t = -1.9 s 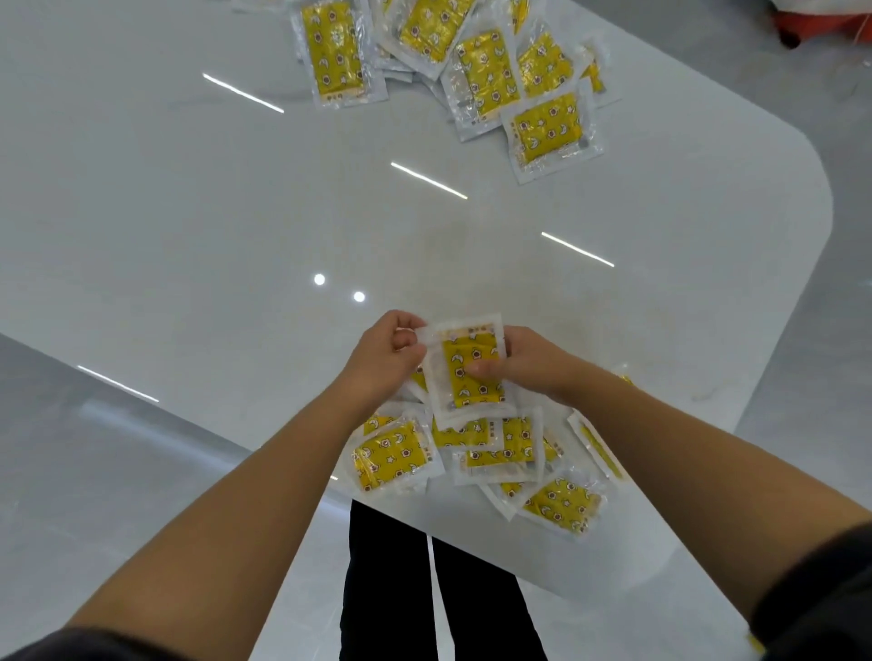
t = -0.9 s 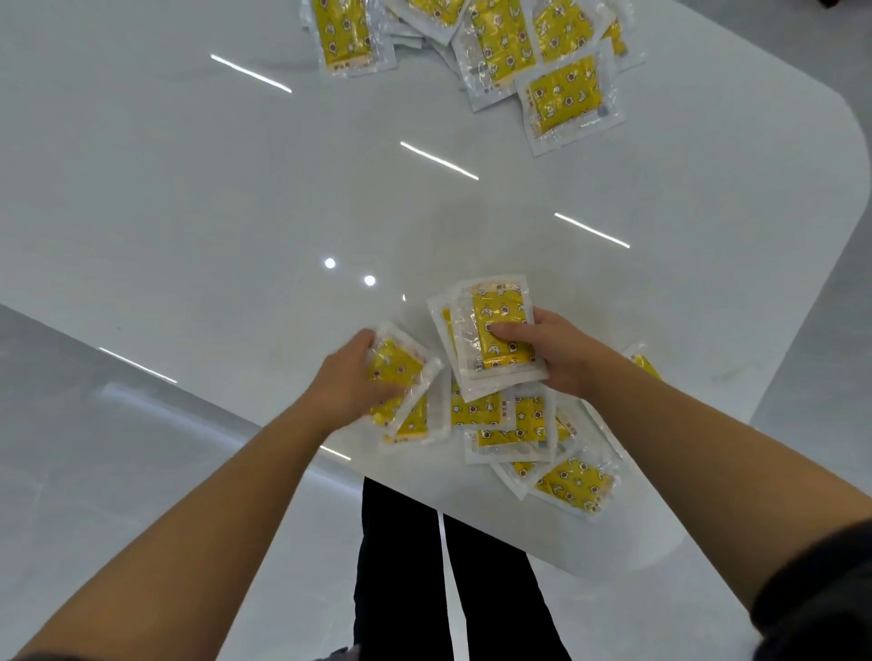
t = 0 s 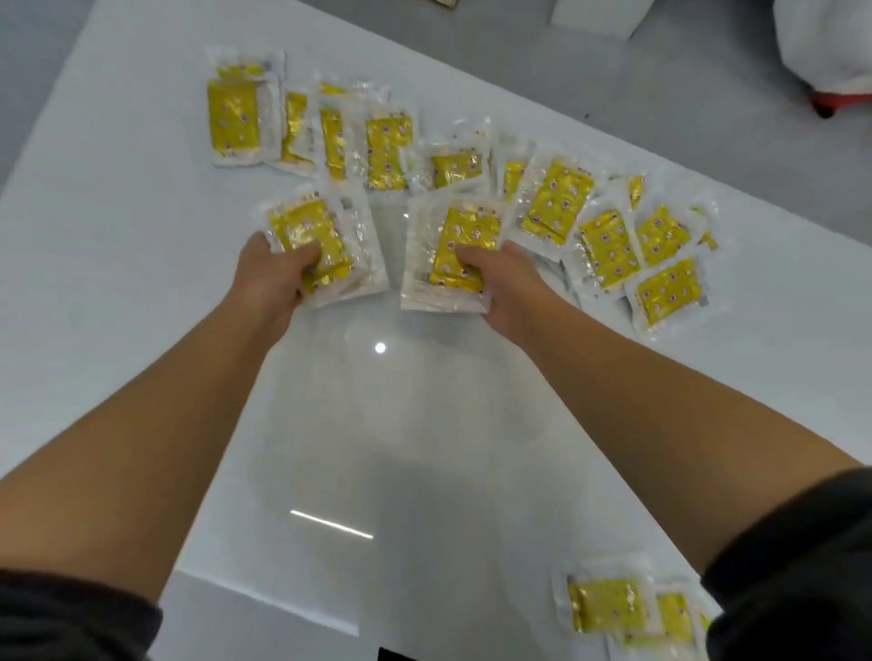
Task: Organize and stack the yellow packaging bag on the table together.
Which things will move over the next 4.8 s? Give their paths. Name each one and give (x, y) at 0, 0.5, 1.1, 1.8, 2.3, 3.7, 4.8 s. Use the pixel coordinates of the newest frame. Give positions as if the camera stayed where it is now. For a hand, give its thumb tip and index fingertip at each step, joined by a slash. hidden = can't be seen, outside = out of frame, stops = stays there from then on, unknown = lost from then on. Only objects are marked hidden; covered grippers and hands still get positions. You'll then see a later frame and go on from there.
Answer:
stack of yellow packets: (458, 251) (376, 156) (393, 175) stops
small stack of yellow packets: (316, 245) (284, 127) (307, 155) stops
yellow packet with clear border: (606, 602) (606, 602) (606, 602) (620, 602) (665, 654) (625, 547) (541, 306)
yellow packet with clear border: hidden hidden hidden (809, 594) (780, 600) (746, 491) (557, 232)
left hand: (321, 248)/(311, 229) (298, 181)/(255, 158) (443, 405)/(430, 386) (612, 608)/(601, 549) (673, 649)/(662, 643) (623, 549)/(616, 548) (592, 424)/(579, 413)
right hand: (451, 253)/(456, 242) (400, 194)/(408, 203) (545, 398)/(537, 402) (697, 575)/(677, 547) (757, 581)/(771, 518) (764, 508)/(764, 502) (686, 406)/(676, 387)

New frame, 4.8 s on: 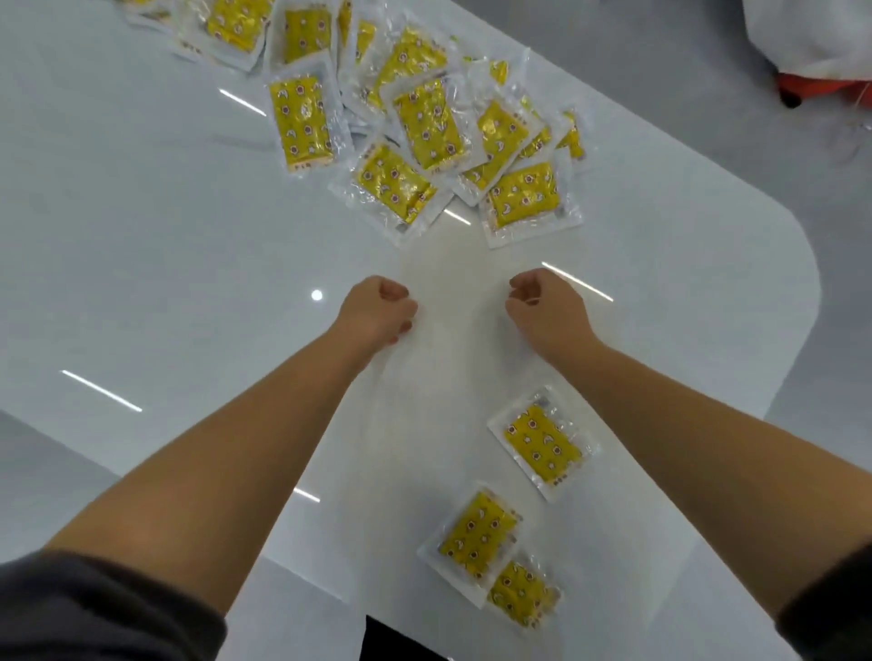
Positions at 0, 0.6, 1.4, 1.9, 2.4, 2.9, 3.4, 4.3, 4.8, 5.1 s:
yellow packet with clear border: (542, 442) (531, 442) (538, 452) (556, 506) (470, 623) (494, 529) (527, 273) (559, 207) stops
yellow packet with clear border: (478, 533) (493, 522) (502, 577) (485, 509) (437, 507) (405, 481) (397, 272) (460, 187) stops
yellow packet with clear border: (523, 593) (523, 593) (523, 593) (523, 593) outside (464, 568) (471, 294) (511, 201) stops
left hand: (414, 306)/(407, 296) (505, 546)/(468, 485) (505, 585)/(501, 550) (480, 505)/(472, 491) (428, 499)/(417, 503) (401, 471)/(395, 458) (386, 279)/(388, 256) (504, 475)/(476, 410) (563, 514)/(516, 430) (559, 511)/(514, 426)
right hand: (512, 300)/(510, 285) (535, 451)/(573, 416) (539, 463)/(557, 467) (560, 527)/(565, 507) (505, 608)/(476, 578) (508, 543)/(508, 536) (519, 293)/(511, 267) (564, 462)/(548, 388) (620, 487)/(581, 417) (660, 424)/(616, 332)

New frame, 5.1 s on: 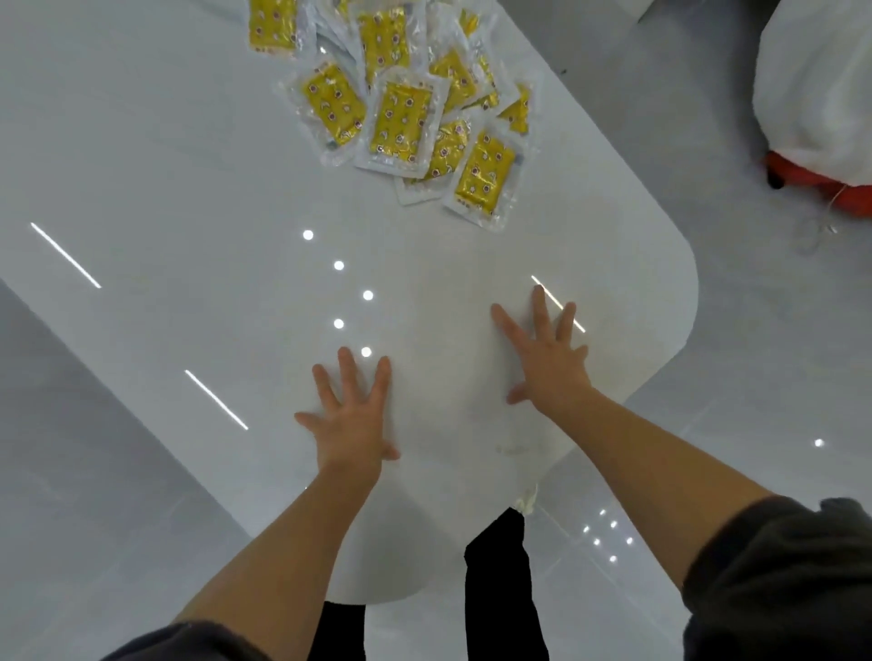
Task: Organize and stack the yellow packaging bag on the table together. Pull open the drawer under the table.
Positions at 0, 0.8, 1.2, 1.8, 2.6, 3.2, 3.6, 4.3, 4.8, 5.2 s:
left hand: (398, 445)/(381, 355) (528, 354)/(511, 266) (551, 315)/(538, 257) (593, 245)/(554, 190) outside outside outside outside outside outside
right hand: (511, 398)/(500, 304) (584, 310)/(564, 242) (656, 266)/(586, 223) (653, 108)/(585, 115) outside outside/(440, 9) (448, 21)/(446, 6) outside outside outside

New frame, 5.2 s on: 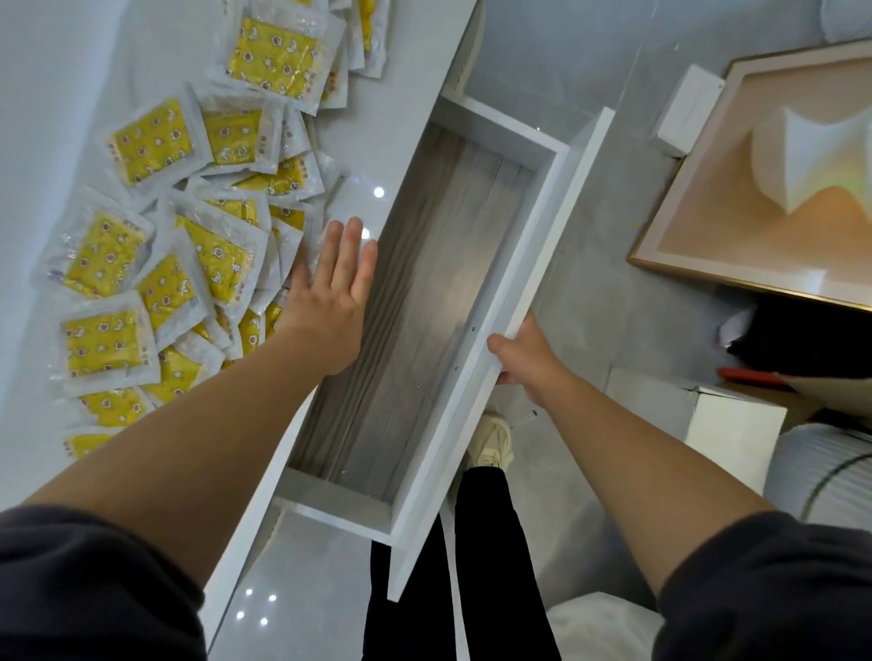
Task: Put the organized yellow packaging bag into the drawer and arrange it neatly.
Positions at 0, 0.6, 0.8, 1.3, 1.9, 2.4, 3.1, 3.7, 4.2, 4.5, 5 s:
yellow packet with clear border: (102, 255) (102, 255) (102, 255) (102, 255) (102, 255) (102, 255) (70, 202) (185, 181) (92, 144) (145, 225) (392, 439)
yellow packet with clear border: (163, 289) (163, 289) (163, 289) (155, 298) (117, 283) (127, 304) (170, 237) (215, 221) (217, 213) (256, 237) (427, 365)
yellow packet with clear border: (102, 342) (102, 342) (102, 342) (120, 322) (76, 310) (82, 295) hidden hidden hidden hidden hidden
yellow packet with clear border: (151, 140) (151, 140) (151, 140) (151, 140) (151, 140) (151, 140) (151, 140) (176, 118) hidden hidden hidden
left hand: (351, 302)/(362, 230) (233, 375)/(225, 304) (118, 378)/(112, 309) (122, 351)/(84, 287) (90, 331)/(44, 301) (101, 296)/(88, 309) (87, 218)/(30, 228) (178, 188)/(172, 135) (89, 151)/(54, 117) (135, 227)/(119, 189) (378, 441)/(377, 430)
right hand: (486, 339)/(502, 302) (370, 343)/(377, 278) (254, 328)/(241, 289) (178, 298)/(134, 247) (151, 272)/(127, 245) (101, 277)/(135, 276) (171, 233)/(174, 216) (217, 217)/(218, 202) (226, 210)/(224, 199) (269, 241)/(254, 219) (429, 361)/(417, 352)

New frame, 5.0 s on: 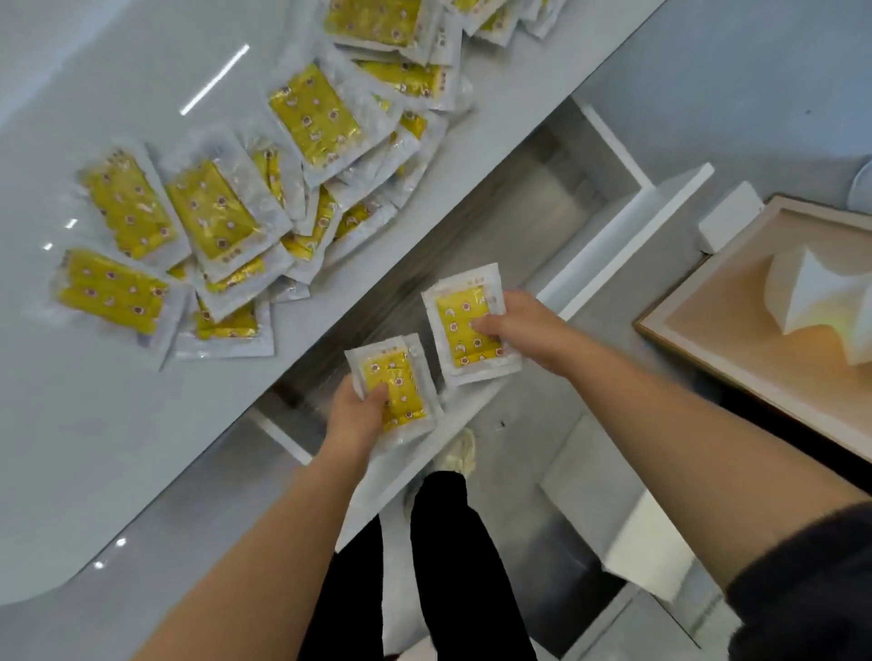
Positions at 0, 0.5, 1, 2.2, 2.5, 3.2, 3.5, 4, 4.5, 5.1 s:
yellow packet with clear border: (394, 388) (363, 391) (374, 396) (357, 420) (359, 420) (334, 410) stops
yellow packet with clear border: (470, 324) (419, 338) (416, 344) (393, 367) (389, 372) (387, 382) stops
yellow packet with clear border: (112, 289) (112, 289) (112, 289) (112, 289) (112, 289) (112, 289) (112, 289) (100, 308) (36, 272) outside
yellow packet with clear border: (128, 204) (128, 204) (128, 204) (128, 204) (128, 204) (128, 204) (128, 204) (128, 204) (112, 186) (124, 201)
pair of yellow packets: (214, 209) (214, 209) (214, 209) (214, 209) (214, 209) (214, 209) (214, 209) (214, 209) (202, 246) (226, 212)
left hand: (383, 384)/(385, 373) (350, 392)/(331, 392) (374, 376)/(371, 337) (356, 392)/(366, 384) (360, 368)/(361, 340) (320, 395)/(322, 396) (199, 332)/(183, 331) (130, 307)/(112, 274) (105, 198)/(104, 213) (127, 201)/(110, 198)
right hand: (472, 322)/(463, 310) (427, 333)/(425, 319) (434, 335)/(425, 305) (419, 348)/(413, 345) (413, 347)/(398, 339) (385, 331)/(372, 316) (271, 305)/(263, 301) (215, 287)/(205, 284) (170, 226)/(190, 221) (214, 173)/(227, 166)

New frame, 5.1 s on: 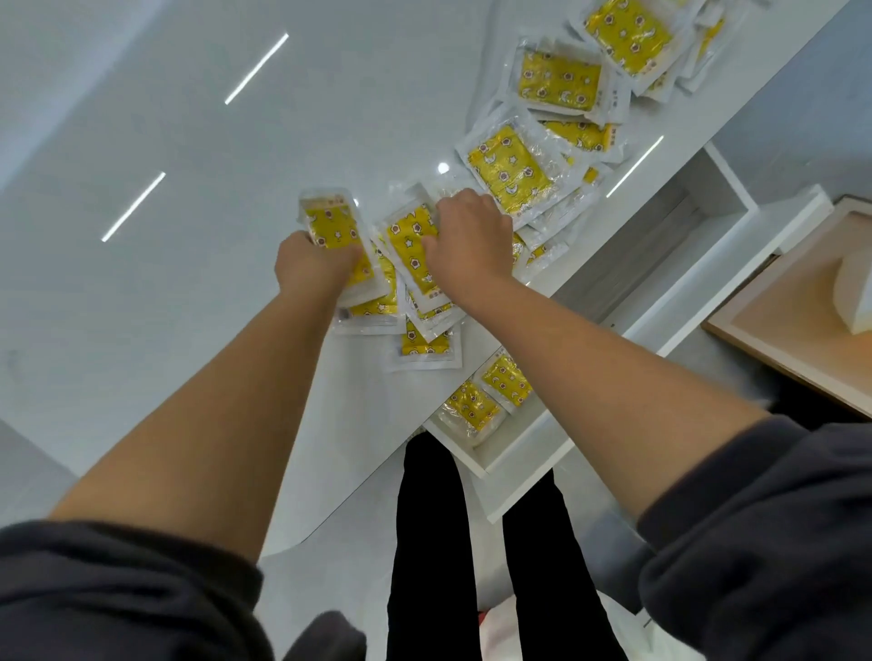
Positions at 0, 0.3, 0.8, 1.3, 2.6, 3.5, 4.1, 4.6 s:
yellow packet with clear border: (371, 297) (371, 297) (406, 304) (416, 288) hidden hidden hidden hidden
yellow packet with clear border: (337, 241) (339, 287) (368, 256) (355, 238) (470, 328) (553, 355) (525, 342) (532, 342)
pair of yellow packets: (418, 249) (441, 237) (487, 276) (501, 292) (536, 330) (611, 342) (558, 311) (570, 293)
left hand: (360, 248)/(338, 243) (357, 288)/(339, 299) (379, 282)/(355, 268) (362, 269)/(351, 257) (517, 336)/(504, 296) (587, 355)/(562, 336) (536, 344)/(502, 324) (536, 337)/(508, 310)
right hand: (434, 226)/(438, 217) (450, 224)/(459, 221) (497, 279)/(499, 255) (510, 298)/(505, 275) (556, 341)/(534, 320) (631, 348)/(619, 335) (572, 312)/(565, 303) (587, 291)/(579, 271)

